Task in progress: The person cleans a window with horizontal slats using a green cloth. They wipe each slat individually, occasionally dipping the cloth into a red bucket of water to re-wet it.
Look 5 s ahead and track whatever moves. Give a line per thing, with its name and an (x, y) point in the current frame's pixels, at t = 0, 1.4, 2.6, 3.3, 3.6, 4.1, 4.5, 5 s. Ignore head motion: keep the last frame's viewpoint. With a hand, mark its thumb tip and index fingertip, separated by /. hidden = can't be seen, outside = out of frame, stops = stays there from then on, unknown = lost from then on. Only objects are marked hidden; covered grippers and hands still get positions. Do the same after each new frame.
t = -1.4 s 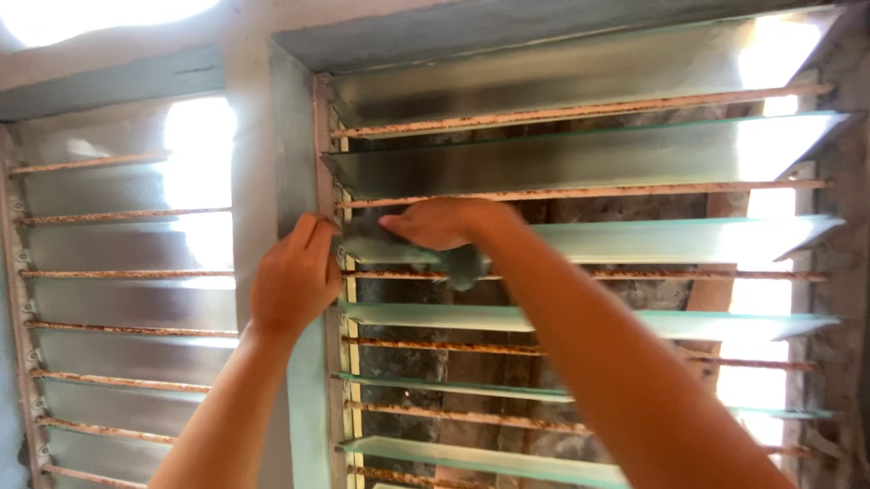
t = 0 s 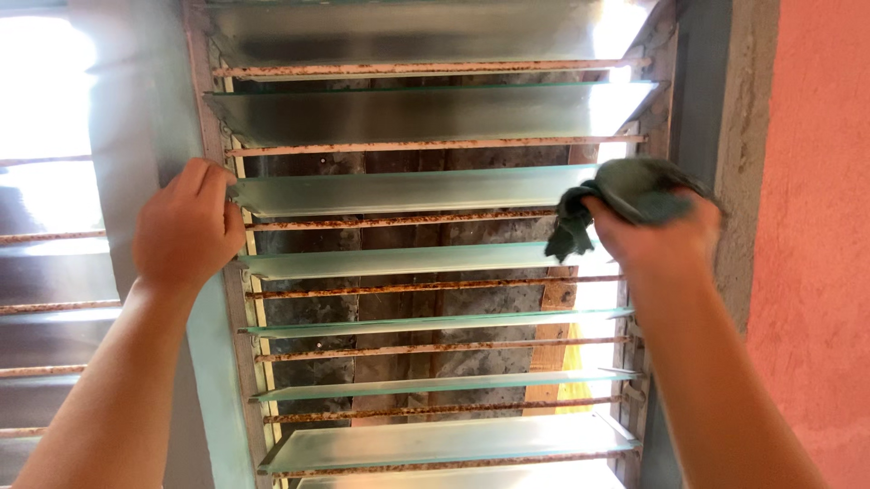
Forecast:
green cloth: (625, 197) (480, 162) (549, 200) (293, 226) (249, 236) (332, 235) (360, 174) (298, 250)
left hand: (221, 200)/(227, 185) (223, 203)/(224, 198) (224, 201)/(225, 193) (217, 199)/(218, 187) (201, 197)/(208, 174) (196, 196)/(209, 174) (193, 202)/(206, 161) (224, 209)/(229, 188)
right hand: (684, 196)/(651, 186) (480, 157)/(500, 181) (528, 184)/(535, 169) (308, 235)/(311, 225) (269, 228)/(262, 209) (345, 224)/(329, 207) (386, 176)/(358, 130) (308, 283)/(311, 256)

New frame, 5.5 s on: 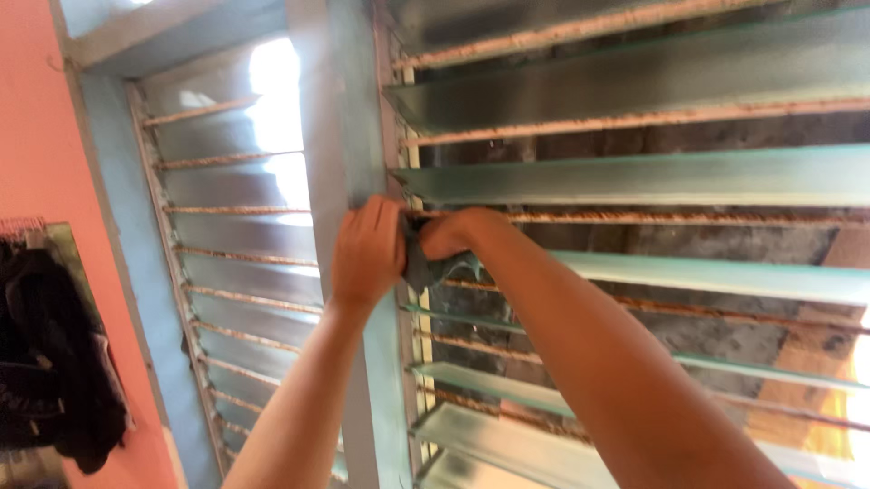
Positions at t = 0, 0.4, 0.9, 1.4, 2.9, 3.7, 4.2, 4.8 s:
green cloth: (424, 261) (535, 277) (836, 315) (632, 284) outside outside outside outside
left hand: (395, 225)/(400, 211) (422, 226)/(419, 220) (527, 256)/(527, 239) (517, 254)/(520, 242) (541, 251)/(530, 243) outside outside outside
right hand: (402, 277)/(419, 256) (484, 268)/(495, 245) (677, 271)/(683, 247) (739, 285)/(736, 261) outside/(854, 269) outside outside outside

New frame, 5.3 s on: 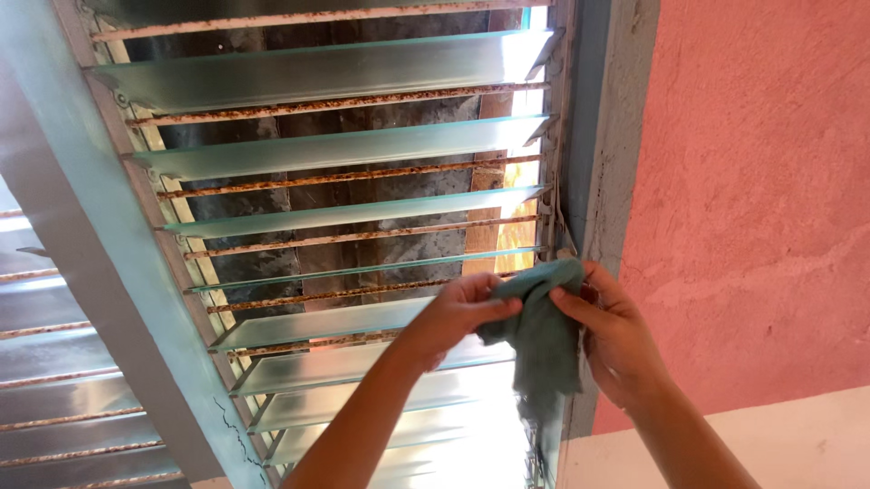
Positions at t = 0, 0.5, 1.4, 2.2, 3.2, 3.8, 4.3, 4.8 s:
green cloth: (541, 326) (500, 273) (454, 175) (422, 179) (447, 192) (249, 198) (209, 192) (208, 199)
left hand: (519, 307)/(519, 301) (420, 223)/(405, 207) (179, 215)/(146, 162) (169, 216)/(149, 164) (157, 227)/(143, 174) (114, 220)/(137, 173) (75, 212)/(81, 158) (86, 208)/(85, 161)
right hand: (559, 292)/(555, 275) (531, 233)/(500, 237) (473, 103)/(467, 115) (447, 124)/(448, 144) (471, 153)/(480, 146) (248, 150)/(257, 151) (248, 136)/(250, 143) (233, 144)/(228, 142)

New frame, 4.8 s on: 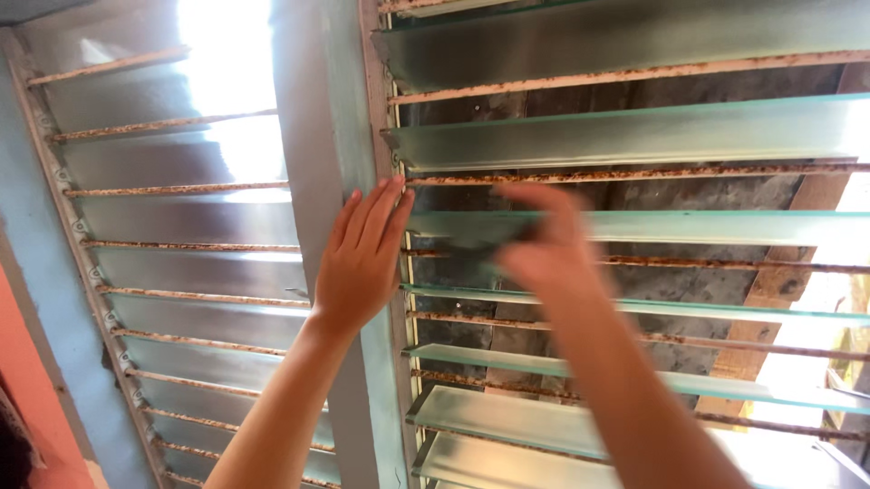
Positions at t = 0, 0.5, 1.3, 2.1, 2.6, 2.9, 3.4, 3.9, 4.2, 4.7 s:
green cloth: (483, 242) (597, 230) outside outside outside (852, 411) (796, 415) (747, 403) (567, 373) (469, 358)
left hand: (385, 237)/(406, 189) (389, 248)/(417, 202) (630, 346)/(640, 302) (648, 333)/(644, 324) (630, 350)/(631, 335) (614, 377)/(618, 359) (608, 380)/(614, 365) (533, 395)/(526, 348) (440, 355)/(432, 322) (399, 350)/(405, 312)
right hand: (530, 183)/(519, 180) (664, 201)/(663, 175) outside outside (848, 372)/outside (795, 383)/(808, 409) (724, 396)/(733, 389) (700, 425)/(744, 416) (523, 385)/(547, 364) (439, 347)/(433, 319)

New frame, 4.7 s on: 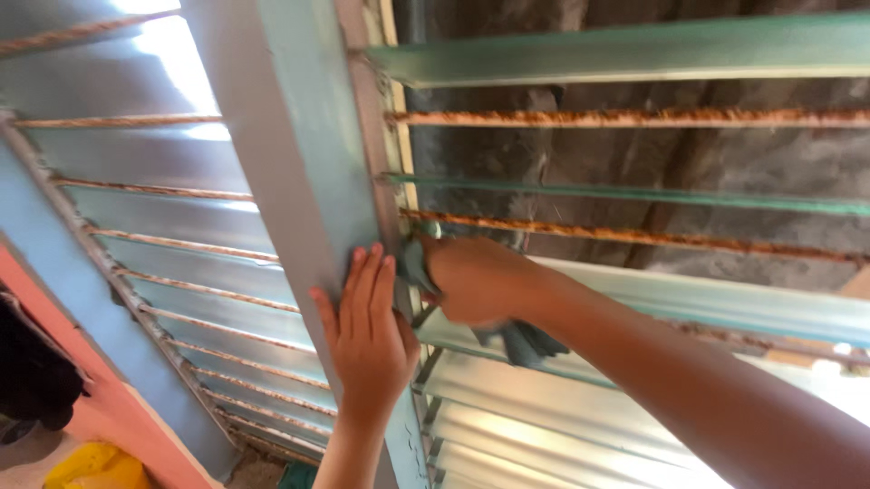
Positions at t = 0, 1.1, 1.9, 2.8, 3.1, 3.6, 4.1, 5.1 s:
green cloth: (469, 310) (471, 321) (463, 303) (455, 311) (462, 320) (450, 315) (475, 315) (448, 311)
left hand: (381, 304)/(384, 261) (380, 308)/(387, 275) (381, 304)/(389, 269) (404, 295)/(388, 264) (404, 297)/(390, 261) (396, 298)/(392, 262) (395, 303)/(398, 253) (416, 284)/(392, 232)
right hand: (431, 298)/(426, 262) (412, 305)/(414, 276) (419, 296)/(413, 231) (415, 287)/(424, 242) (416, 277)/(445, 263) (420, 273)/(445, 257) (426, 279)/(454, 280) (421, 283)/(431, 251)

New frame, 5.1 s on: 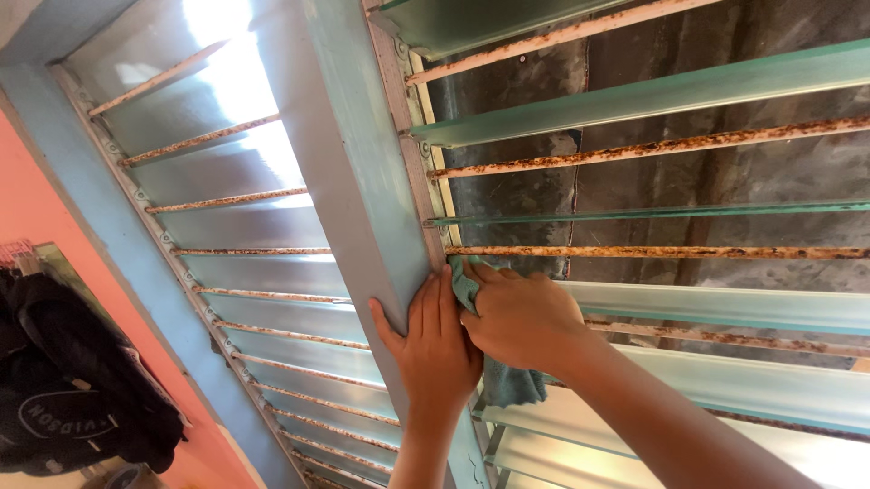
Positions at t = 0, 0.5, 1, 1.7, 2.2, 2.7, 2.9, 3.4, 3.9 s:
green cloth: (495, 340) (506, 342) (655, 361) (716, 369) outside outside outside outside (480, 339)
left hand: (465, 316)/(444, 273) (451, 325)/(446, 278) (448, 328)/(449, 282) (440, 332)/(448, 301) (434, 341)/(444, 317) (451, 334)/(459, 306) (519, 383)/(510, 328) (513, 397)/(511, 344) (439, 371)/(445, 329)
right hand: (469, 315)/(476, 289) (476, 314)/(496, 311) (618, 340)/(641, 317) (733, 361)/(687, 324) outside outside outside (833, 464)/outside (472, 393)/(482, 324)

